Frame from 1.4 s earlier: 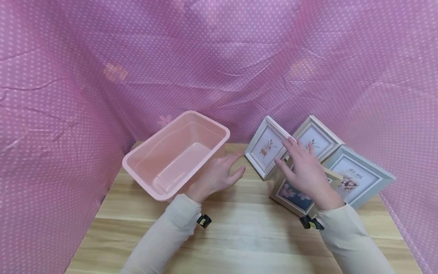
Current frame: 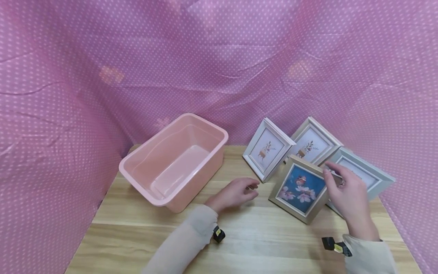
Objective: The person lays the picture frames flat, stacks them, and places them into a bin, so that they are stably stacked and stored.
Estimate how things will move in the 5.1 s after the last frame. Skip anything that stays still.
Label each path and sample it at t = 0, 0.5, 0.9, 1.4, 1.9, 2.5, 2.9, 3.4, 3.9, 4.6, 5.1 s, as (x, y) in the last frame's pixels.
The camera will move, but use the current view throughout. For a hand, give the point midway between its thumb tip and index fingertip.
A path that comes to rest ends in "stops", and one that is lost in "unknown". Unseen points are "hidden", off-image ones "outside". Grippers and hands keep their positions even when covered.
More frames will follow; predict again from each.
gold picture frame with blue flower picture: (300, 190) (300, 190) (300, 190) (303, 191) (303, 192) (300, 192) (296, 192) (286, 190) (276, 188) (271, 187) (267, 185)
left hand: (256, 188) (264, 193) (268, 192) (269, 193) (269, 195) (266, 197) (262, 198) (254, 197) (246, 197) (241, 197) (238, 196)
right hand: (322, 167) (333, 172) (331, 177) (333, 177) (335, 179) (333, 178) (330, 176) (317, 175) (306, 172) (299, 167) (294, 165)

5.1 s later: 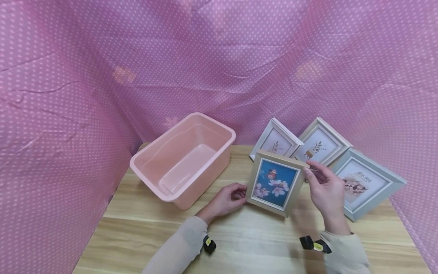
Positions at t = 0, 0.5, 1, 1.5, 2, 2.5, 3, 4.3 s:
gold picture frame with blue flower picture: (274, 183) (270, 183) (267, 184) (265, 185) stops
left hand: (244, 195) (241, 194) (240, 193) (239, 194) (238, 194) (238, 194) (237, 195) (236, 204)
right hand: (301, 165) (297, 163) (293, 162) stops

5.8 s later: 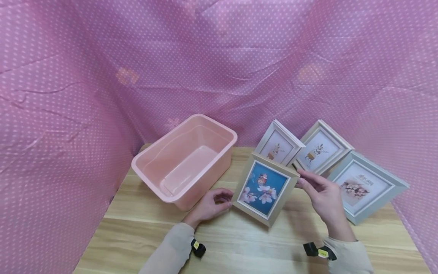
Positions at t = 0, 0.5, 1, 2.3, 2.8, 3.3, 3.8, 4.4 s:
left hand: (230, 200) (226, 197) (225, 195) (221, 189) (221, 187) (222, 186) stops
right hand: (296, 175) (295, 182) (295, 187) (297, 197) (296, 199) (298, 203) (297, 206) (297, 208)

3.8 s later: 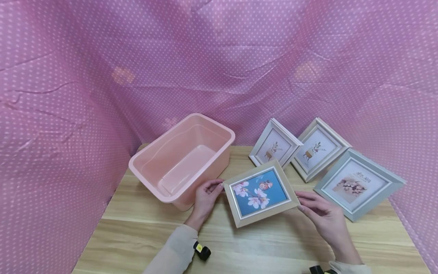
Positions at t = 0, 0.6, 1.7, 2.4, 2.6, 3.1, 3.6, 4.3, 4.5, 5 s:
left hand: (220, 184) (221, 183) (227, 182) (229, 182) (230, 182) (231, 184) stops
right hand: (295, 204) (295, 207) (297, 215) (296, 218) (295, 218) (293, 218) (293, 218) (289, 221) stops

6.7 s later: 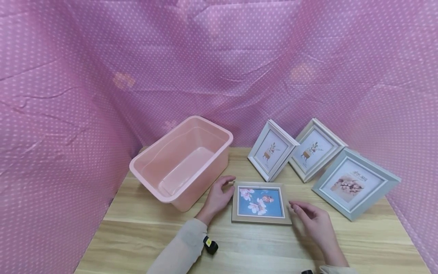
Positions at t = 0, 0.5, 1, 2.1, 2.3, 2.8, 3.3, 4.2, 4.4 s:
left hand: (232, 182) (233, 181) (235, 178) (242, 170) (242, 170) (242, 168) stops
right hand: (288, 203) (288, 198) (294, 187) (296, 162) (297, 158) (297, 149) (293, 144) (295, 141) (298, 139)

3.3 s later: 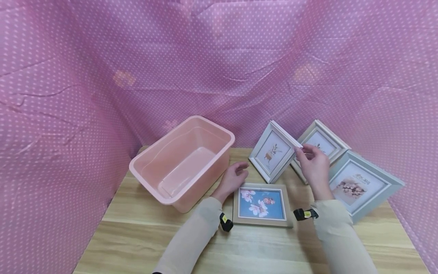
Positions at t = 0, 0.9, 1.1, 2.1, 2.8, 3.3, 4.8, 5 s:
white picture frame with plant drawing: (273, 152) (275, 151) (277, 152) (278, 157) (277, 160) (275, 164) (270, 169) (271, 170)
right hand: (296, 146) (297, 143) (301, 141) (306, 139) (306, 139) (304, 141) (301, 146) (301, 147)

